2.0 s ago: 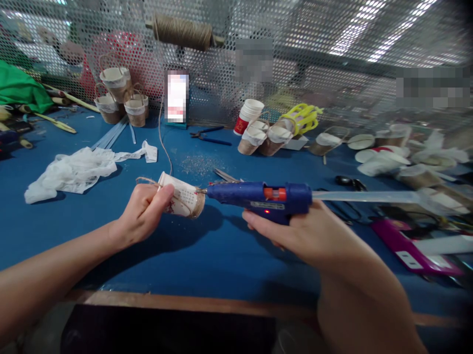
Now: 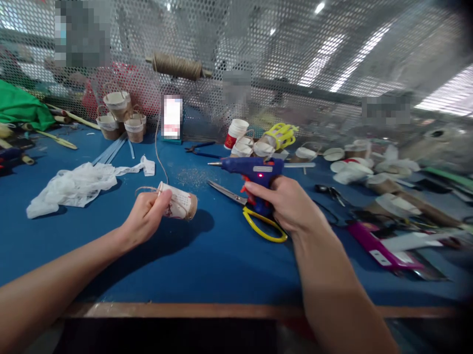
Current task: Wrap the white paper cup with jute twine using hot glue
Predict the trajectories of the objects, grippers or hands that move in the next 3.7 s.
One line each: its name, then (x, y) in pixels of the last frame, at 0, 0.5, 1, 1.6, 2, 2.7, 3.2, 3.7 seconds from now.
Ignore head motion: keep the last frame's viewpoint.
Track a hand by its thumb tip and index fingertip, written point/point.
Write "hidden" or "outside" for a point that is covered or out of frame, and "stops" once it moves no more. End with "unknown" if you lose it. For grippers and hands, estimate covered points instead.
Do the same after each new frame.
white paper cup with twine-wrapped base: (178, 204) (180, 204) (181, 214) (191, 228) (192, 227) (191, 225) (190, 221) (186, 218)
blue hot glue gun: (255, 170) (239, 173) (237, 181) stops
jute twine strand: (147, 188) (146, 187) (154, 195) (202, 180) (200, 181) (197, 184) (198, 181) (196, 180)
left hand: (171, 190)/(165, 217) (171, 190)/(162, 216) (182, 195)/(170, 220) (186, 198)/(181, 238) (185, 204)/(179, 242) (180, 211)/(168, 248) (183, 227)/(187, 244) (193, 205)/(196, 217)
right hand: (243, 183)/(246, 186) (237, 175)/(239, 180) (180, 210)/(185, 211) (206, 203)/(213, 202) (204, 203)/(211, 206) (200, 205)/(206, 211) (200, 203)/(208, 206) (197, 202)/(206, 206)

